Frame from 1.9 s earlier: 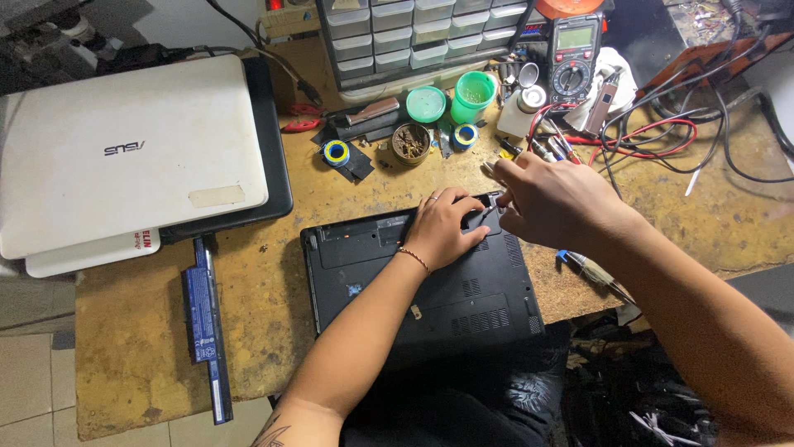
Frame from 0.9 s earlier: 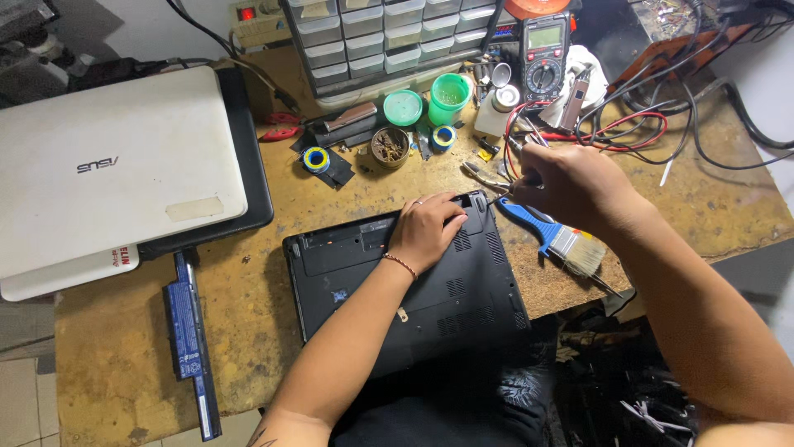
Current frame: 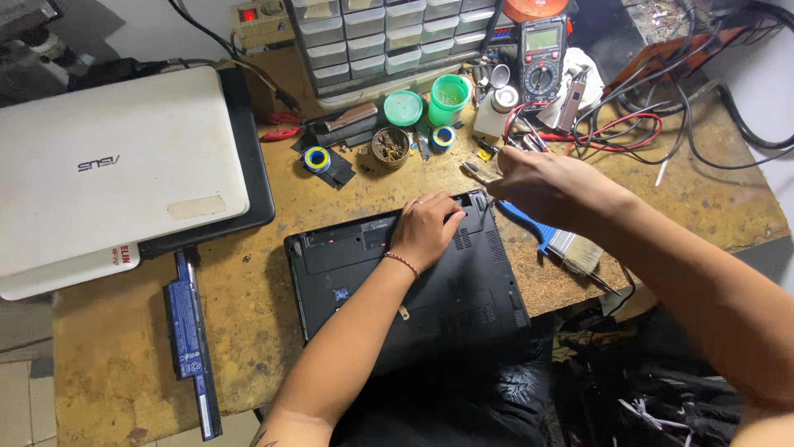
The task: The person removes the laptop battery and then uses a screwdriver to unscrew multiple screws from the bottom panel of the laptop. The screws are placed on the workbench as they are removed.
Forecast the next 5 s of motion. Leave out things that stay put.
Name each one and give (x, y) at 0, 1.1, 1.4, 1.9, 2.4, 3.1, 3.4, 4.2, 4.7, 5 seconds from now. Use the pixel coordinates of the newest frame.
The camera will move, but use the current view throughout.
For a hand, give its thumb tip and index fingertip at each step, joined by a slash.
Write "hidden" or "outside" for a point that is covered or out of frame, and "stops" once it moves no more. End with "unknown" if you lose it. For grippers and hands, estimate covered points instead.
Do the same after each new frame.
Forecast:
screwdriver with orange and black handle: (494, 199) (510, 191) (509, 191) (511, 193) (523, 180) (520, 174) (513, 174) (492, 188) stops
left hand: (463, 215)/(459, 212) (459, 209)/(460, 209) (460, 211)/(461, 209) (457, 208)/(458, 207) (461, 209)/(465, 200) (465, 215)/(463, 212) (464, 215)/(463, 213) (461, 214)/(461, 214) (459, 208)/(460, 208) (452, 202)/(456, 202)
right hand: (511, 194)/(508, 198) (522, 195)/(512, 168) (515, 191)/(521, 169) (514, 183)/(520, 162) (531, 180)/(543, 165) (522, 175)/(531, 162) (515, 174)/(523, 160) (494, 180)/(501, 187) (506, 168)/(508, 144) (508, 171)/(505, 153)

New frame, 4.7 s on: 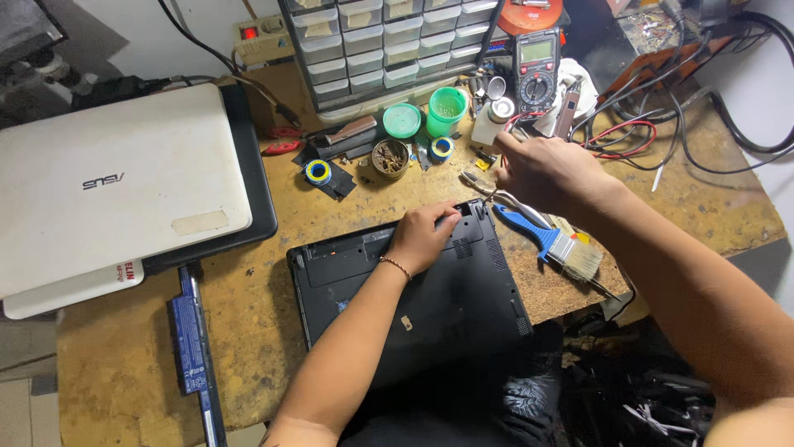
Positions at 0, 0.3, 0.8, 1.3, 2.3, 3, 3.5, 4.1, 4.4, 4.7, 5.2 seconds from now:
screwdriver with orange and black handle: (495, 190) (493, 192) (501, 189) (504, 188) (506, 190) (507, 183) (484, 175) (452, 225) (423, 227) (348, 234) (326, 231)
tiny dark screw: hidden hidden hidden hidden hidden (456, 206) (417, 187) hidden hidden hidden hidden
left hand: (457, 217)/(459, 217) (451, 211)/(455, 211) (447, 203)/(449, 200) (453, 205)/(450, 201) (449, 207)/(454, 205) (450, 205)/(455, 199) (413, 189)/(418, 191) (251, 274)/(250, 273) (253, 276)/(252, 274) (258, 278)/(247, 261) (259, 283)/(255, 285)
right hand: (502, 178)/(504, 154) (505, 180)/(501, 163) (504, 174)/(511, 162) (509, 184)/(513, 168) (512, 194)/(511, 161) (515, 186)/(524, 171) (495, 185)/(510, 171) (465, 233)/(472, 228) (432, 230)/(444, 222) (348, 237)/(358, 222) (327, 233)/(330, 218)

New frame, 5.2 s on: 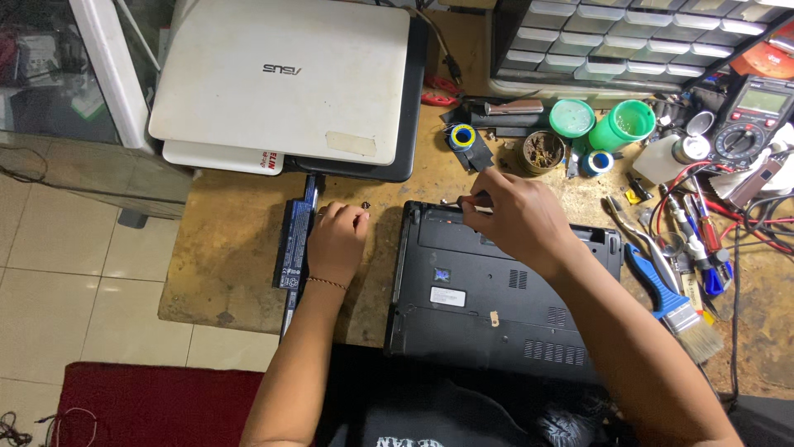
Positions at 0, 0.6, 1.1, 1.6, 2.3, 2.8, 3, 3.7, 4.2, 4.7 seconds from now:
screwdriver with orange and black handle: (469, 202) (444, 201) (435, 207) (433, 211) (441, 203) (454, 202) (472, 207) (563, 218) (562, 217) (546, 222)
left hand: (364, 220)/(360, 219) (373, 212)/(364, 212) (417, 196)/(427, 169) (425, 193)/(431, 168) (420, 217)/(427, 202) (419, 219)/(426, 204) (430, 222)/(431, 206) (358, 222)/(356, 219) stops
right hand: (469, 205)/(480, 191) (459, 192)/(470, 195) (448, 188)/(435, 169) (447, 205)/(424, 163) (454, 187)/(437, 158) (466, 203)/(462, 187) (480, 209)/(485, 190) (567, 222)/(585, 208) (570, 219)/(584, 206) (552, 214)/(552, 213)

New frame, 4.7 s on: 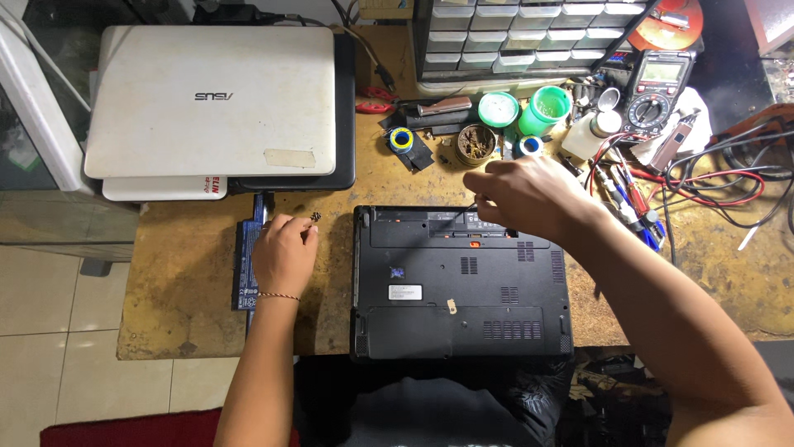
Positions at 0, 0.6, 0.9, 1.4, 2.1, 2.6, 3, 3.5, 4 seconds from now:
screwdriver with orange and black handle: (479, 204) (482, 200) (485, 199) (482, 197) (482, 201) (485, 197) (490, 199) (506, 200) (549, 200)
left hand: (313, 233)/(309, 228) (441, 222)/(444, 205) (469, 226)/(458, 201) (466, 227)/(460, 207) (464, 228)/(456, 210) (464, 227)/(457, 209) (465, 226)/(459, 209) (461, 218)/(461, 205) (465, 217)/(461, 214)
right hand: (482, 196)/(483, 195) (492, 186)/(501, 193) (487, 206)/(479, 192) (490, 182)/(489, 162) (491, 196)/(485, 163) (490, 198)/(492, 168) (506, 201)/(489, 177) (513, 206)/(520, 189) (555, 206)/(566, 192)

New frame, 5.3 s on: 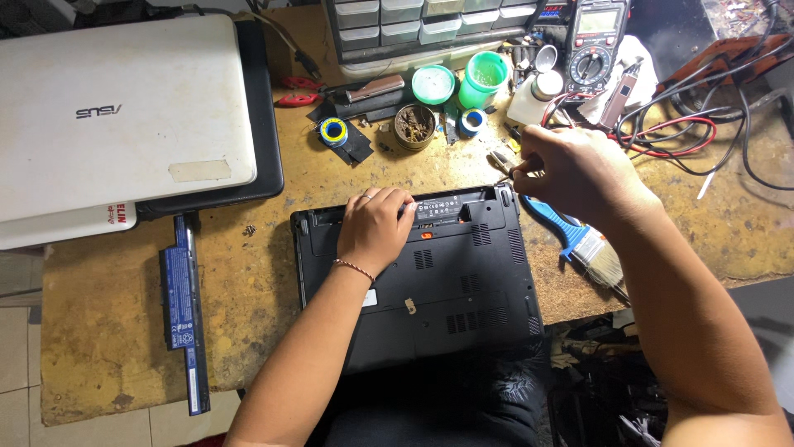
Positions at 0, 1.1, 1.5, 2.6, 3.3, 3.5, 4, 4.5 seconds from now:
screwdriver with orange and black handle: (515, 173) (504, 177) (500, 174) (505, 175) (480, 177) (468, 181) (466, 207) (461, 208)
right hand: (515, 183)/(527, 156) (508, 178)/(506, 166) (513, 188)/(486, 129) (510, 186)/(508, 149) (484, 177)/(490, 157) (475, 178)/(480, 159) (471, 208)/(486, 188) (466, 205)/(479, 188)

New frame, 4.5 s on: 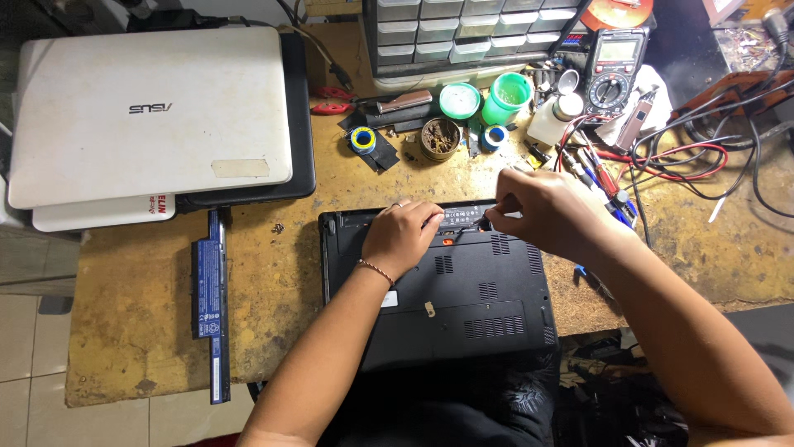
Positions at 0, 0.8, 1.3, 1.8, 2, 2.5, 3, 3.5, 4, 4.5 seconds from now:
screwdriver with orange and black handle: (488, 216) (482, 219) (482, 220) (481, 218) (479, 220) (479, 219) (481, 220) (494, 219) (507, 221) (507, 223)
tiny dark screw: hidden hidden hidden hidden hidden hidden hidden hidden (447, 222) (301, 218)
left hand: (438, 219)/(438, 216) (438, 222)/(436, 218) (435, 223)/(434, 219) (435, 224)/(434, 221) (435, 224)/(434, 221) (435, 224)/(434, 221) (435, 224)/(436, 222) (436, 223)/(437, 220) (444, 220)/(447, 220) (297, 220)/(304, 217)
right hand: (492, 213)/(506, 198) (486, 215)/(479, 196) (487, 209)/(471, 188) (485, 208)/(474, 188) (477, 206)/(469, 191) (489, 205)/(476, 178) (495, 210)/(474, 180) (508, 225)/(503, 214) (528, 231)/(527, 214) (520, 231)/(529, 232)

